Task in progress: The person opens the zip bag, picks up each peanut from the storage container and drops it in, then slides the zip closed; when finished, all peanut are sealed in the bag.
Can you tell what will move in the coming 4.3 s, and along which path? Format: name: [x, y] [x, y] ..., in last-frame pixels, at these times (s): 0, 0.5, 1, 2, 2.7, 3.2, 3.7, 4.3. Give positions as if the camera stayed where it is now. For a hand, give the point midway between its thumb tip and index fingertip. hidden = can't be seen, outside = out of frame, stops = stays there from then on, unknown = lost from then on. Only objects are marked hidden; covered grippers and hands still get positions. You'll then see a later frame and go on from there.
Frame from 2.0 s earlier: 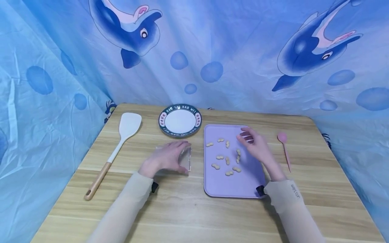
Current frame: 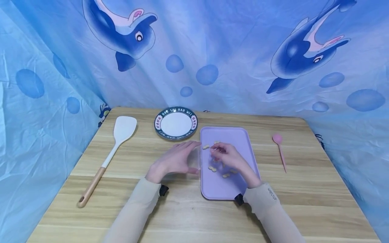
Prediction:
clear zip bag: [183, 161] [188, 160] [191, 161] [191, 161] [188, 165] [185, 168] stops
right hand: [208, 151] [201, 158] [202, 161] [202, 158] [199, 162] [196, 166] stops

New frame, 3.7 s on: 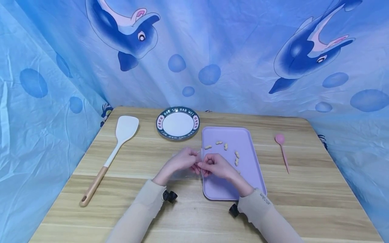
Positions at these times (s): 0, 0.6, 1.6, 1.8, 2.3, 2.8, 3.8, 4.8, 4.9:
clear zip bag: [187, 169] [187, 169] [188, 169] [188, 169] [190, 168] [192, 167] [193, 167] stops
left hand: [197, 164] [197, 165] [196, 164] [194, 163] [190, 164] [186, 163] [191, 162] [201, 164] [202, 165]
right hand: [198, 168] [198, 168] [199, 165] [200, 163] [205, 164] stops

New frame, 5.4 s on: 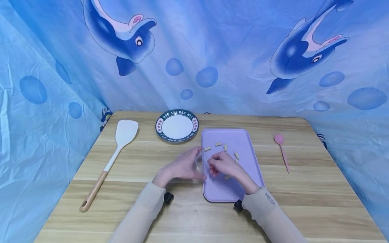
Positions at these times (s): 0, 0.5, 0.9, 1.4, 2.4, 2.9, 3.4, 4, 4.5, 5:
peanut in shell: [236, 156] [236, 156] [236, 156] [236, 156] [236, 155] [236, 155] [237, 151] [220, 150] [210, 158] [209, 161]
right hand: [207, 166] [207, 167] [212, 160] [233, 149] [234, 157] [234, 157] [234, 152] [216, 154] [206, 161] [205, 163]

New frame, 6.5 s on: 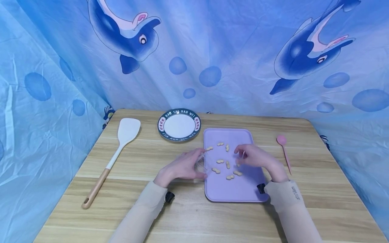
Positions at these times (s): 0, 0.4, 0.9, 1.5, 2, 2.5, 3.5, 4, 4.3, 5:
peanut in shell: [238, 164] [238, 163] [238, 162] [237, 156] [230, 150] [218, 154] [205, 168] hidden hidden hidden
right hand: [233, 159] [236, 165] [236, 165] [235, 160] [228, 154] [215, 159] [207, 164] [209, 163] [212, 161] [226, 161]

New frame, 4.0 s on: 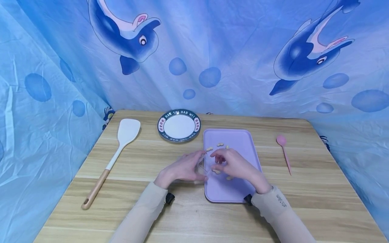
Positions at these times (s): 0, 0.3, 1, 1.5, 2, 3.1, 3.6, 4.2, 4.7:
peanut in shell: [237, 174] [237, 174] [237, 174] [237, 174] [237, 174] [231, 163] [222, 151] [212, 157] [209, 159]
right hand: [209, 164] [212, 162] [226, 162] [233, 175] [234, 177] [229, 165] [218, 155] [209, 161] [206, 163]

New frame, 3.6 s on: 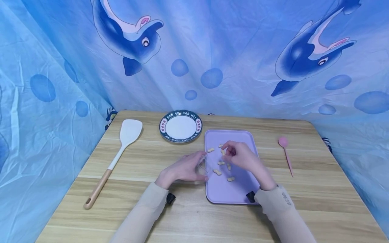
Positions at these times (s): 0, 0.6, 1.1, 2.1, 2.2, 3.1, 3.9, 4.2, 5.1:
peanut in shell: [224, 152] [214, 157] [211, 160] hidden hidden hidden hidden hidden hidden
peanut in shell: [229, 167] [229, 167] [229, 167] [229, 167] [229, 167] [229, 167] [229, 166] [229, 165] [227, 158]
right hand: [220, 156] [210, 161] [208, 163] [211, 161] [213, 159] [227, 163] [226, 168] [226, 168] [225, 160]

